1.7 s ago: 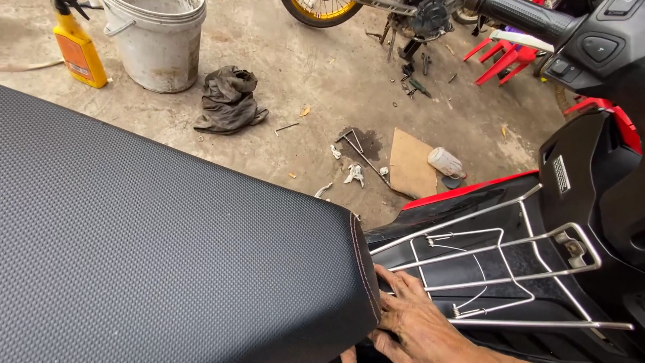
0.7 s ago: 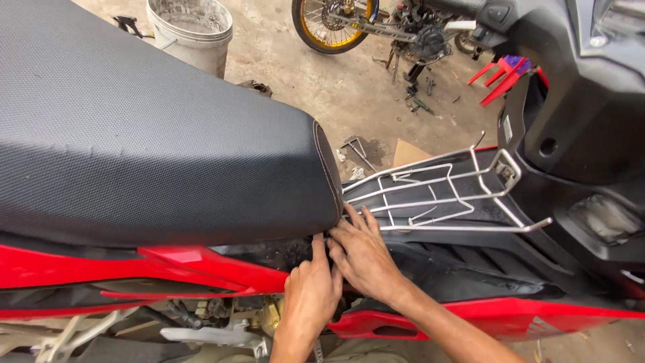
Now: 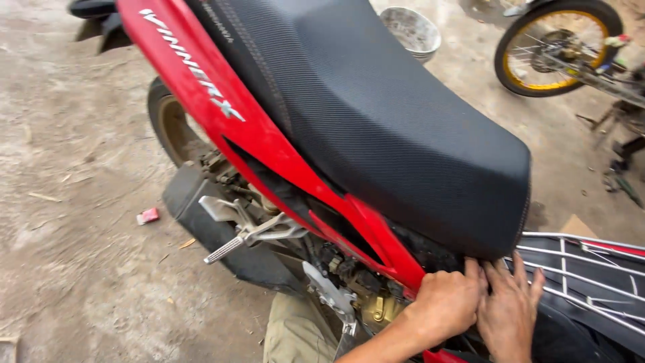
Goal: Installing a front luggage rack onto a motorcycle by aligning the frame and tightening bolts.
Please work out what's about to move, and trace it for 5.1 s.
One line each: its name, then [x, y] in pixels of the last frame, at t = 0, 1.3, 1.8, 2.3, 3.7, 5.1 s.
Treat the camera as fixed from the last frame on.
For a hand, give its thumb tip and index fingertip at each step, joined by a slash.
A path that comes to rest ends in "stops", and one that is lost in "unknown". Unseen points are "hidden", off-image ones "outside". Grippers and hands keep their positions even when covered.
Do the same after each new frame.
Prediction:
chrome wire luggage rack: [590, 272] [524, 240] [517, 233] [511, 227] outside outside
left hand: [479, 290]/[468, 261] [478, 304]/[464, 276] unknown
right hand: [481, 281]/[479, 264] [461, 247]/[464, 243] unknown

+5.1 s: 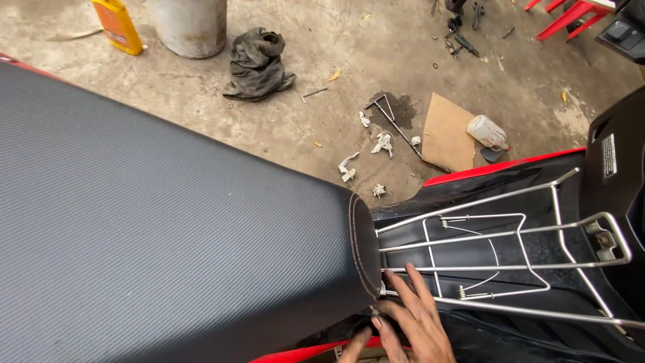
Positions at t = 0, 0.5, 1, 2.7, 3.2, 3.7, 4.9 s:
chrome wire luggage rack: [499, 252] [505, 253] [502, 253] [501, 256] [499, 252] [500, 256] [504, 271]
right hand: [379, 320]/[373, 307] [382, 302]/[381, 292] [383, 301]/[381, 283] [370, 313]/[367, 301] [362, 321]/[351, 301] [357, 321]/[347, 303] [361, 323]/[366, 324]

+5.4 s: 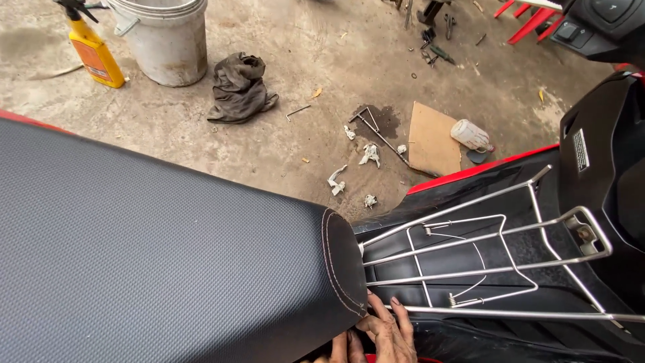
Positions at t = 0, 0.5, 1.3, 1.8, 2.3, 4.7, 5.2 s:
chrome wire luggage rack: [489, 256] [484, 246] [477, 223] [468, 224] [453, 224] [403, 214] [403, 214]
right hand: [359, 335]/[356, 331] [354, 327]/[356, 323] [348, 330]/[350, 312] [349, 334]/[349, 320] [350, 339]/[351, 327] unknown

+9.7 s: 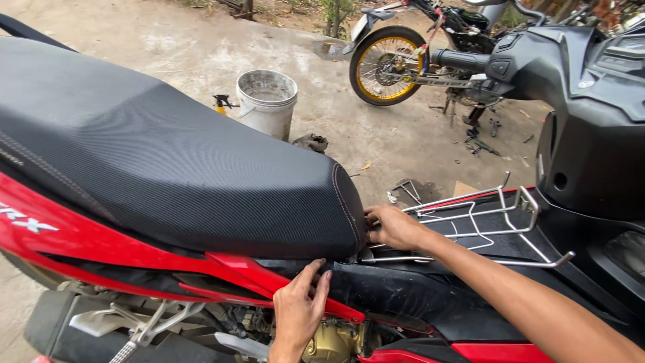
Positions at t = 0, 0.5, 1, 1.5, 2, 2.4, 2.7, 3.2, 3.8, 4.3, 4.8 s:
left hand: [330, 276]/[326, 261] [335, 292]/[334, 278] [293, 278]/[292, 260] [279, 132]/[266, 124] [274, 127]/[259, 123] [275, 126]/[262, 119] [273, 131]/[263, 121] [280, 125]/[267, 118] stops
right hand: [363, 240]/[360, 231] [363, 226]/[362, 228] [362, 219]/[360, 220] [371, 220]/[370, 225] [366, 223]/[363, 227] [366, 223]/[363, 226] [362, 215]/[360, 209] [367, 220]/[361, 224] [357, 224]/[360, 225] stops

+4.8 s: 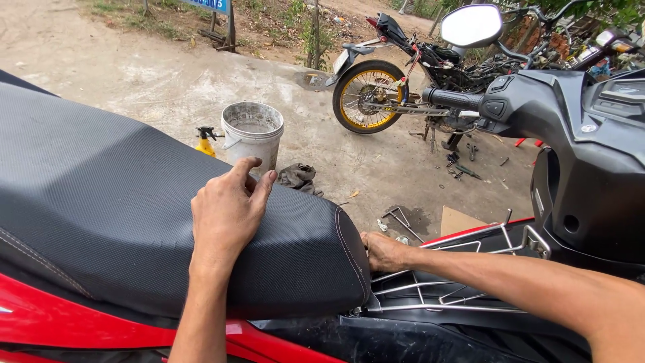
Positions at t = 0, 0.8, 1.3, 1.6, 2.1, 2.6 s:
right hand: [351, 271]/[352, 268] [350, 270]/[352, 267] [353, 269]/[353, 267] [353, 272]/[354, 269] [364, 261]/[350, 251] [366, 259]/[362, 258]

